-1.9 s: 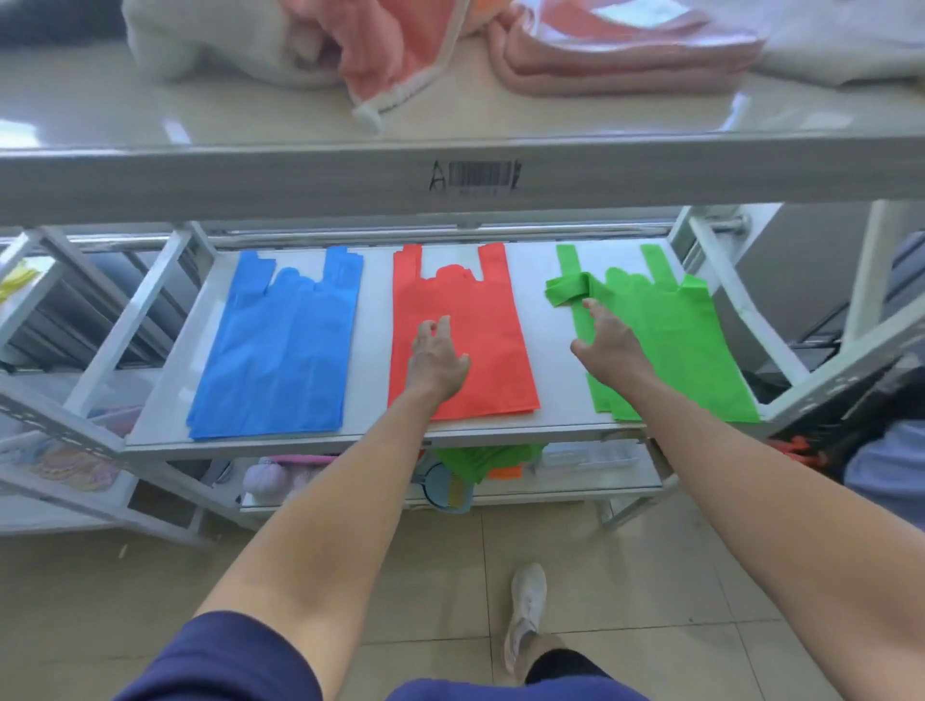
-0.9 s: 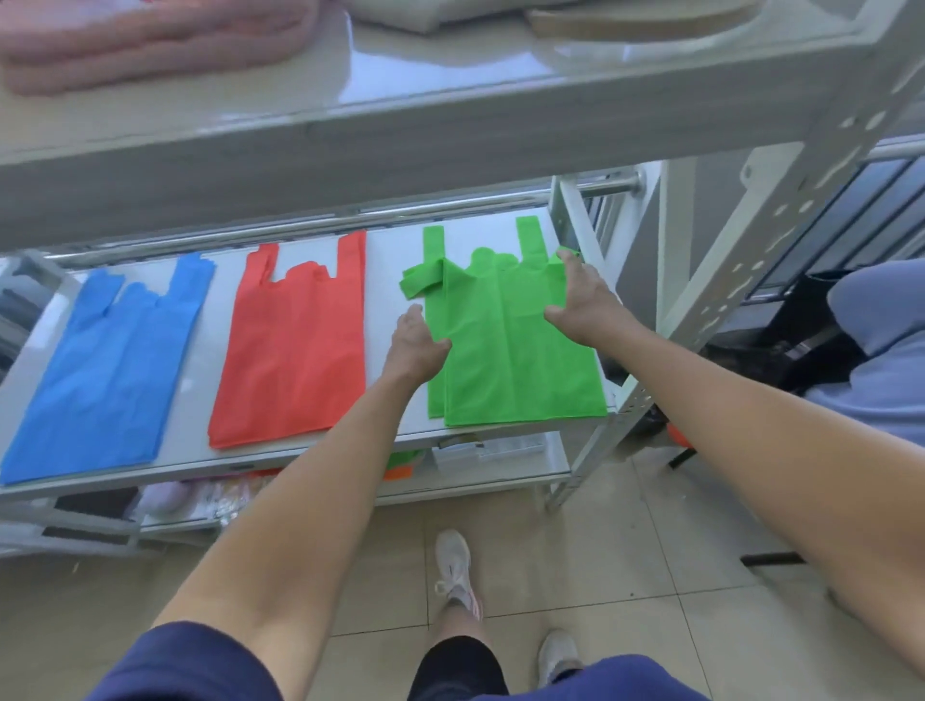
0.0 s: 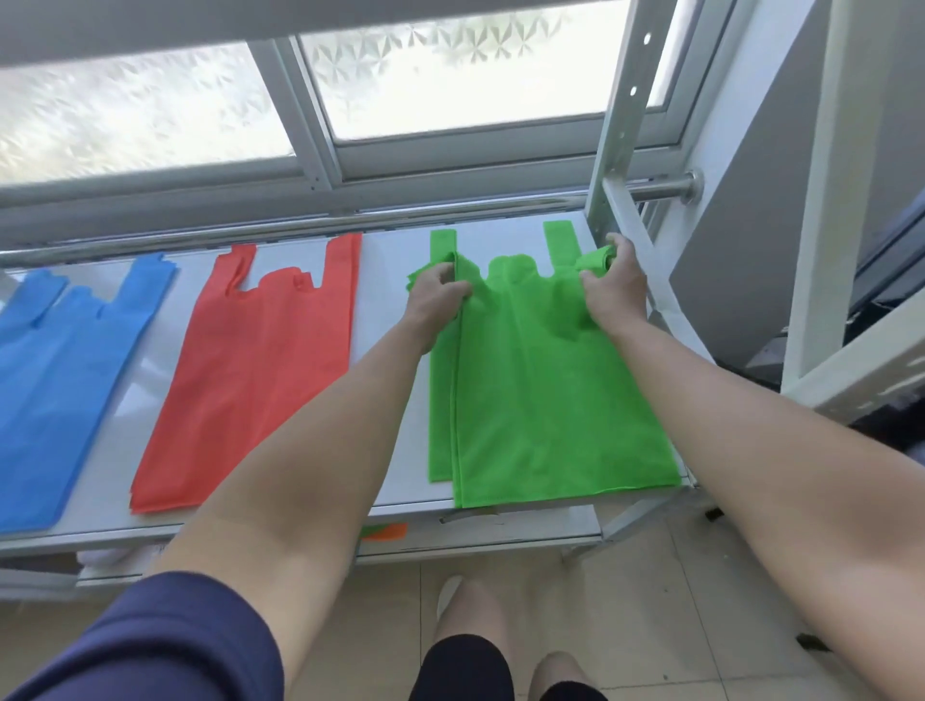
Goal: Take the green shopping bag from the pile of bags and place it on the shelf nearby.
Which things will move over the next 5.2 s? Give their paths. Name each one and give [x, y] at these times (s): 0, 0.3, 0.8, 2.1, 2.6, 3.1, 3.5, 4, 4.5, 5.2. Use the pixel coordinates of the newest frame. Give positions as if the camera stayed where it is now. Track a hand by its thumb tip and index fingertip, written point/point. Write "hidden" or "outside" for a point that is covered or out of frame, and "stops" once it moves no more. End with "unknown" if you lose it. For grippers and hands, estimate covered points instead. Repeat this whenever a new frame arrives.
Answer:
green shopping bag: [546, 384] [531, 378] [527, 370] [527, 372] [530, 373] [527, 372] [524, 372] [522, 370] [522, 362] [521, 362]
left hand: [469, 298]/[462, 277] [442, 304]/[447, 265] [433, 285]/[432, 247] [430, 258]/[438, 238] [459, 260]/[443, 253] [457, 257]/[439, 250] [468, 281]/[453, 255] [459, 322]/[444, 300] [464, 408]/[434, 377] [520, 481]/[526, 443]
right hand: [593, 272]/[614, 234] [572, 271]/[606, 245] [581, 263]/[589, 243] [572, 245]/[576, 220] [553, 264]/[587, 239] [557, 261]/[575, 258] [540, 290]/[570, 258] [572, 323]/[604, 300] [571, 416]/[602, 372] [581, 493]/[566, 427]

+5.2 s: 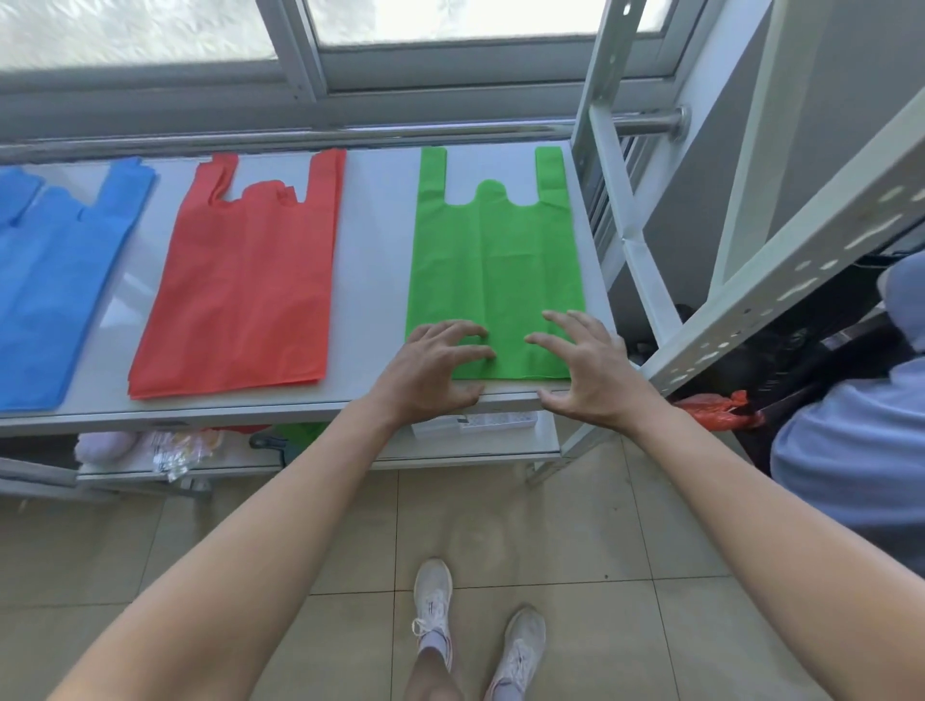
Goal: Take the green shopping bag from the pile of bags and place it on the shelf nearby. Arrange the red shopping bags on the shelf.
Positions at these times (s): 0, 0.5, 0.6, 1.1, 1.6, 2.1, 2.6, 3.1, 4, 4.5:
green shopping bag: [493, 280] [493, 278] [494, 276] [490, 278] [481, 282] [489, 279] [484, 250] stops
stack of red shopping bags: [243, 289] [243, 289] [243, 289] [243, 289] [243, 289] [243, 289] [243, 289] [243, 289] [237, 291] [306, 291]
left hand: [484, 384]/[492, 352] [484, 372]/[497, 354] [480, 372]/[493, 355] [447, 344]/[433, 320] [429, 340]/[419, 316] [424, 333]/[419, 305] [360, 343]/[337, 284] [160, 400]/[167, 370] [126, 354]/[139, 351] [228, 196]/[180, 187]
right hand: [535, 395]/[529, 340] [545, 378]/[535, 345] [545, 376]/[535, 343] [546, 331]/[563, 297] [550, 325]/[566, 307] [552, 334]/[569, 309] [491, 314]/[509, 234] [294, 380]/[304, 315] [275, 374]/[279, 353] [309, 202]/[338, 209]

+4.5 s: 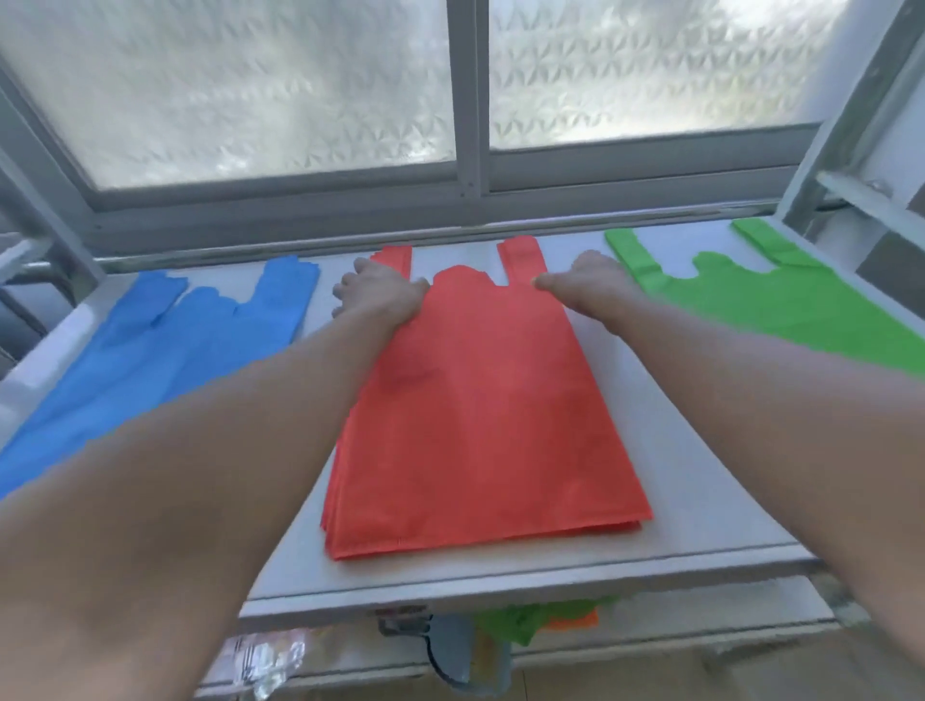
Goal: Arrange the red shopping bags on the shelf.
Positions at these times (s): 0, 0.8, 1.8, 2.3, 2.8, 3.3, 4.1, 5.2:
stack of red shopping bags: [474, 397] [486, 404] [495, 424] [497, 436] [491, 442] [499, 448] [495, 437] [486, 412]
left hand: [423, 279]/[361, 274] [435, 276]/[391, 294] [410, 268]/[388, 275] [398, 241]/[413, 254] [396, 241]/[410, 261] [403, 238]/[406, 262] [380, 276]/[351, 251] [367, 436]/[368, 451]
right hand: [537, 277]/[567, 284] [509, 289]/[549, 276] [512, 267]/[549, 265] [504, 251]/[501, 260] [511, 243]/[493, 255] [505, 230]/[508, 265] [538, 292]/[551, 293] [607, 450]/[577, 449]

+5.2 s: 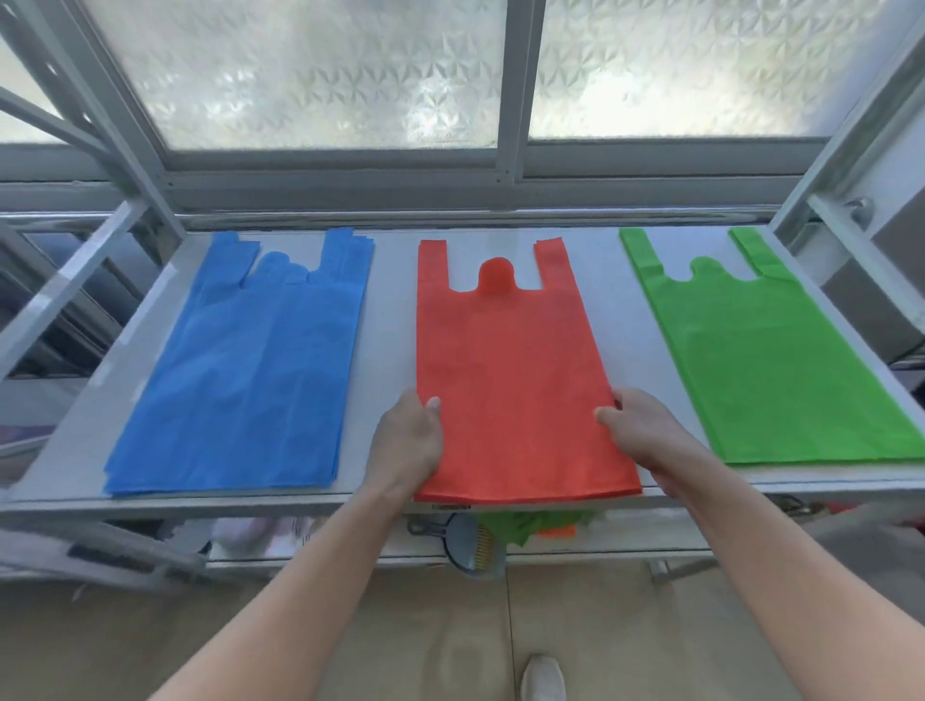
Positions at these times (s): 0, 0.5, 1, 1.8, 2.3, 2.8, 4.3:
stack of red shopping bags: [512, 379] [520, 367] [525, 358] [522, 354] [524, 362] [528, 359] [517, 353]
left hand: [432, 393]/[427, 402] [433, 391]/[429, 365] [480, 478]/[491, 440] [431, 415]/[413, 416] [439, 475]/[439, 423] [470, 420]/[473, 411] [471, 458]/[472, 434]
right hand: [601, 415]/[580, 413] [608, 402]/[609, 362] [546, 463]/[534, 427] [570, 406]/[551, 397] [567, 472]/[553, 440] [558, 476]/[554, 439] [581, 447]/[585, 442]

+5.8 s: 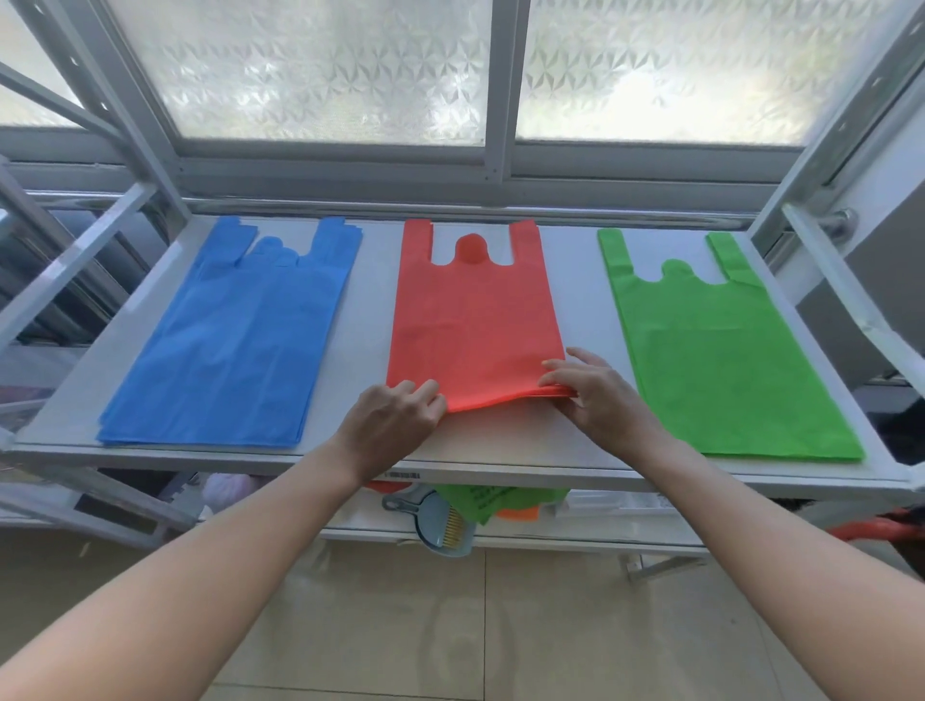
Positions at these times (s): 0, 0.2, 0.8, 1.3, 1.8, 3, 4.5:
stack of red shopping bags: [476, 330] [477, 336] [492, 369] [490, 378] [494, 388] [491, 379] [489, 377]
left hand: [399, 394]/[411, 420] [417, 405]/[419, 422] [449, 423]/[419, 424] [448, 273]/[405, 263] [440, 272]/[413, 245] [453, 229]/[461, 231] [405, 293]/[405, 294]
right hand: [552, 401]/[540, 384] [557, 396]/[548, 387] [564, 396]/[568, 379] [542, 274]/[563, 286] [531, 268]/[550, 268] [533, 229]/[522, 219] [562, 310]/[567, 315]

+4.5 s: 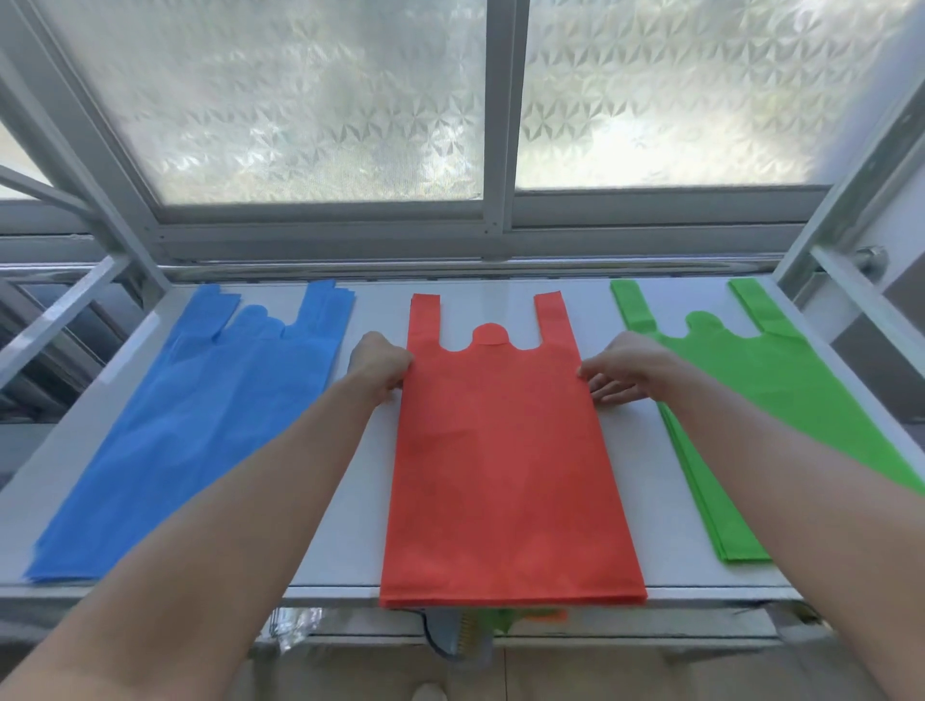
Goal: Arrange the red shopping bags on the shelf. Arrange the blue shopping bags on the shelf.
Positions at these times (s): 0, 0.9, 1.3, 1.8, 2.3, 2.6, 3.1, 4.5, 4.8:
stack of red shopping bags: [503, 457] [497, 436] [502, 436] [503, 427] stops
stack of blue shopping bags: [191, 416] [191, 416] [191, 416] [191, 416] [191, 416] [191, 416] [193, 435] [193, 449] [204, 448]
left hand: [403, 365]/[404, 365] [411, 359]/[406, 343] [411, 357]/[406, 341] [366, 418]/[352, 337] [19, 537]/outside [24, 506]/[22, 453] [141, 463]/[93, 436] [102, 433]/[106, 428] [109, 445]/[103, 447]
right hand: [583, 377]/[589, 382] [578, 358]/[576, 369] [581, 359]/[580, 368] [553, 388]/[570, 304] [279, 470]/[303, 353] [219, 510]/[278, 430] [236, 460]/[311, 442] [279, 414]/[275, 407] [287, 406]/[301, 407]

